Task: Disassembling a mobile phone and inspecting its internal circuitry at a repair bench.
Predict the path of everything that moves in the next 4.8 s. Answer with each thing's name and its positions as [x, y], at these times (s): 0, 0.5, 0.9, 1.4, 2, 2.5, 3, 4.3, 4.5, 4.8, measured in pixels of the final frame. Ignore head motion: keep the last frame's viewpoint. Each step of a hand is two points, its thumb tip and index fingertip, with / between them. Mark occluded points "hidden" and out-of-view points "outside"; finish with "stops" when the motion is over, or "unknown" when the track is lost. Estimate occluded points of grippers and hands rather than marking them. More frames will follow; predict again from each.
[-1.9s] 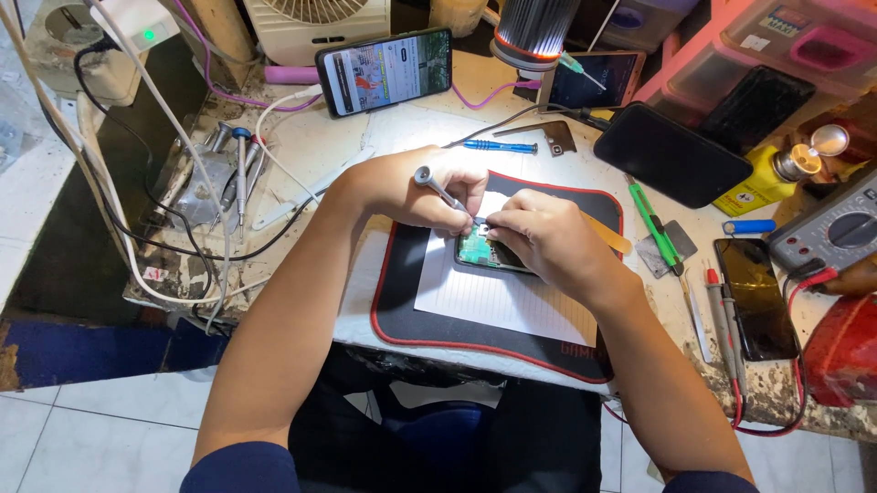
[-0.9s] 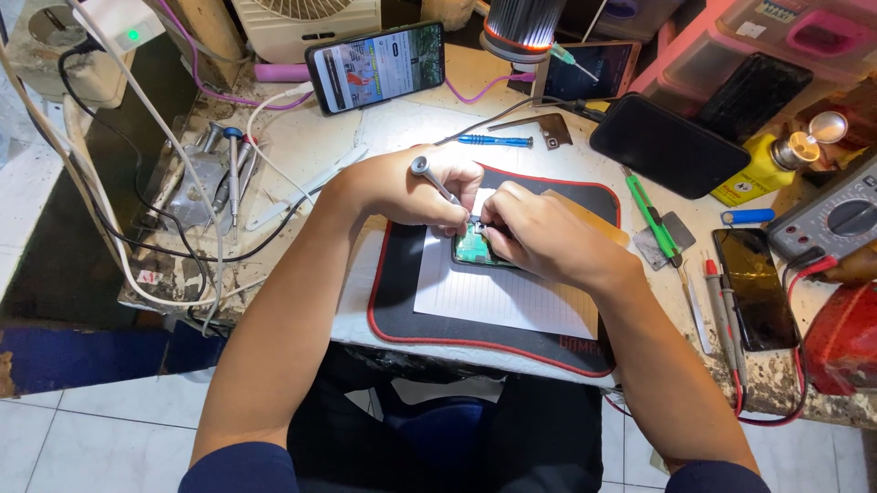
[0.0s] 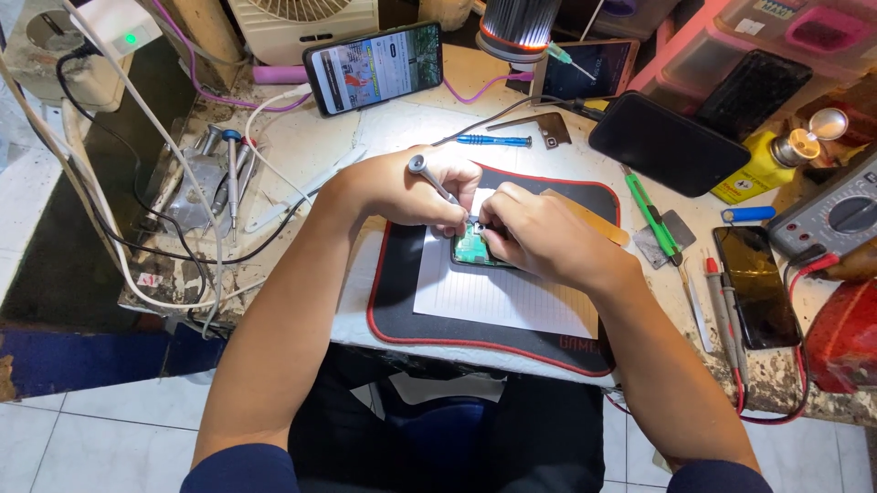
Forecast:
opened phone with green circuit board: [492, 246] [492, 246] [492, 246] [498, 247] [514, 247] [517, 241] [517, 244] [514, 214] stops
white lined paper sheet: [504, 279] [504, 279] [504, 279] [504, 279] [504, 279] [512, 277] [522, 275] [528, 249] [534, 243] [534, 243]
small phone camera module: hidden hidden hidden [480, 228] [485, 229] [497, 219] [501, 221] [500, 193] stops
left hand: [458, 221]/[465, 226] [458, 220]/[464, 228] [461, 220]/[467, 225] [465, 221]/[470, 228] [470, 225]/[473, 230] [481, 211]/[486, 214] [479, 212]/[483, 213] [482, 187]/[485, 187] stops
right hand: [486, 233]/[487, 225] [488, 234]/[485, 225] [489, 232]/[486, 224] [491, 218]/[485, 216] [505, 221]/[493, 217] [523, 213]/[511, 214] [523, 214]/[512, 215] [523, 189]/[507, 175] stops

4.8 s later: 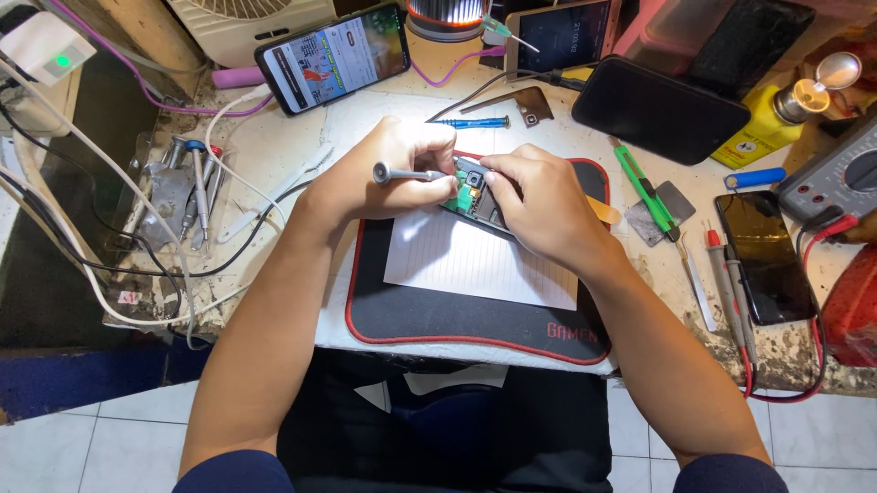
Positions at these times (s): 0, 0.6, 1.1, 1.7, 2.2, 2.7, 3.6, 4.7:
silver precision screwdriver: [412, 174] [393, 142] [388, 134] [402, 154] [391, 135] [390, 133] [384, 140] [377, 125]
opened phone with green circuit board: [492, 200] [490, 195] [490, 189] [493, 186] [492, 186] [491, 189] [494, 214] [489, 218]
small phone camera module: [474, 179] [476, 173] [480, 168] [481, 163] [483, 165] [482, 167] [474, 198] hidden
left hand: [451, 177]/[451, 179] [450, 171]/[452, 169] [447, 160]/[445, 157] [457, 156]/[456, 156] [452, 153]/[452, 153] [451, 155]/[430, 156] [439, 164]/[428, 166] [415, 134]/[417, 137]
right hand: [494, 171]/[479, 160] [492, 170]/[481, 153] [497, 159]/[485, 138] [497, 158]/[487, 134] [499, 158]/[490, 134] [494, 165]/[484, 144] [486, 193]/[474, 182] [472, 205]/[474, 199]

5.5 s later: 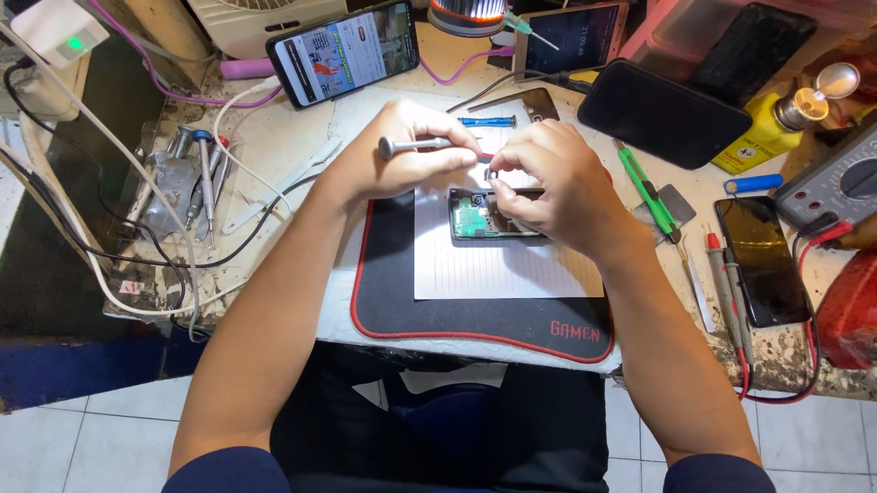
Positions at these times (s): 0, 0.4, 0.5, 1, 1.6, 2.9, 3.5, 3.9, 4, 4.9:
silver precision screwdriver: [423, 144] [430, 160] [429, 159] [427, 159] [404, 129] [462, 194] [421, 157] [430, 186] stops
opened phone with green circuit board: [500, 216] [500, 216] [500, 216] [500, 216] [500, 216] [522, 218] stops
small phone camera module: [492, 174] [491, 176] [490, 177] [488, 182] hidden [530, 217] stops
left hand: [472, 152]/[477, 158] [490, 171]/[502, 174] [489, 175]/[500, 180] [483, 177]/[496, 179] [439, 126]/[458, 125] [472, 235]/[491, 179] [461, 159]/[471, 146] [474, 197]/[482, 199] stops
right hand: [490, 179]/[494, 172] [486, 182]/[492, 170] [486, 181]/[487, 167] [488, 181]/[486, 167] [502, 194]/[500, 184] [533, 223]/[526, 217] stops

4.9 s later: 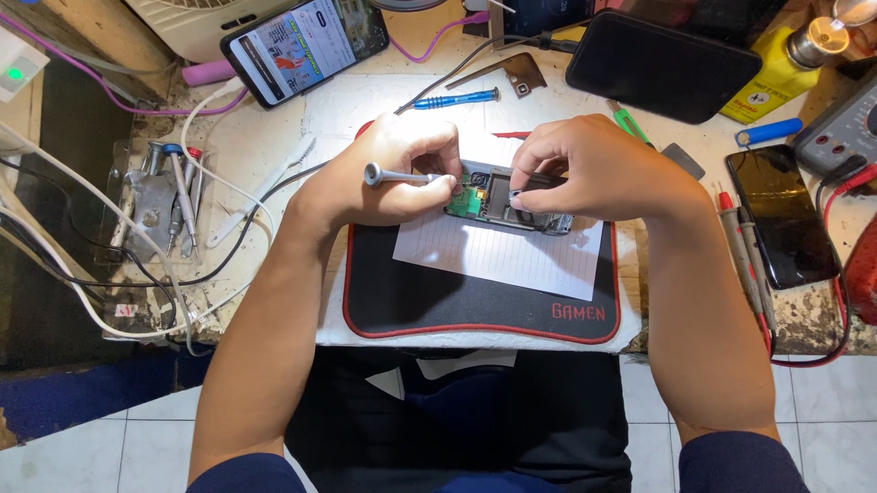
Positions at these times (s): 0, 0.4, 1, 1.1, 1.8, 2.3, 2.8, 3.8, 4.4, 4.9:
silver precision screwdriver: [406, 177] [406, 177] [406, 177] [406, 176] [406, 176] [405, 175] [404, 175] [392, 168] [421, 155] [424, 155]
small phone camera module: [515, 194] [514, 193] [515, 193] [515, 193] [514, 194] [514, 193] [514, 195] [516, 199] [513, 186] [574, 103]
left hand: [453, 182]/[458, 180] [454, 182]/[459, 180] [452, 179]/[460, 177] [453, 179]/[460, 176] [453, 179]/[459, 179] [453, 178]/[460, 175] [453, 180]/[459, 179] [450, 167]/[454, 175] [462, 143]/[458, 156] [464, 142]/[458, 156]
right hand: [518, 204]/[513, 196] [518, 204]/[513, 196] [519, 204]/[512, 196] [518, 203]/[512, 196] [520, 204]/[510, 197] [520, 202]/[512, 195] [519, 204]/[511, 196] [518, 206]/[510, 194] [517, 194]/[509, 187] [574, 119]/[564, 85]

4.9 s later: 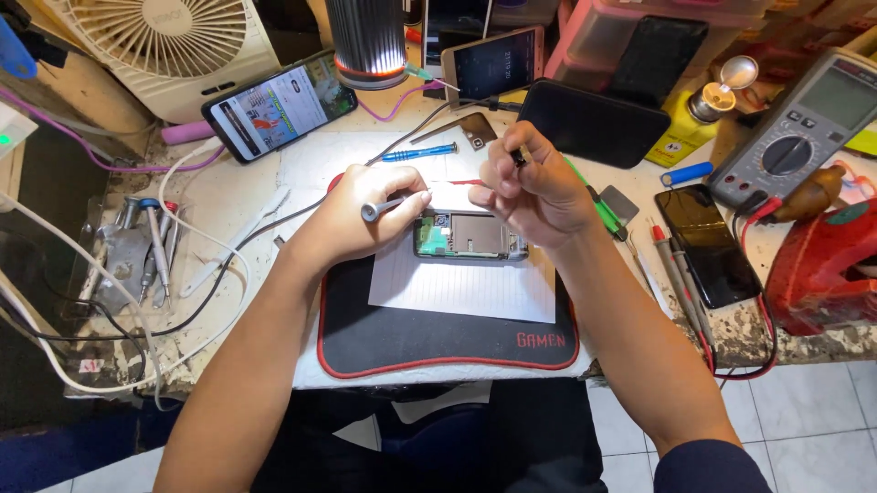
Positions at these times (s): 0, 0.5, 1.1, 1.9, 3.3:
silver precision screwdriver: [392, 204] [391, 204] [385, 206] [405, 217] [369, 194]
small phone camera module: [518, 157] [518, 143] [452, 181] [462, 186] [457, 180]
left hand: [427, 192]/[422, 204] [425, 189]/[422, 201] [423, 192]/[422, 202] [429, 267]/[424, 208] [420, 175]/[421, 192]
right hand: [519, 170]/[508, 143] [518, 159]/[505, 138] [461, 194]/[452, 180] [469, 195]/[465, 186] [466, 189]/[461, 180]

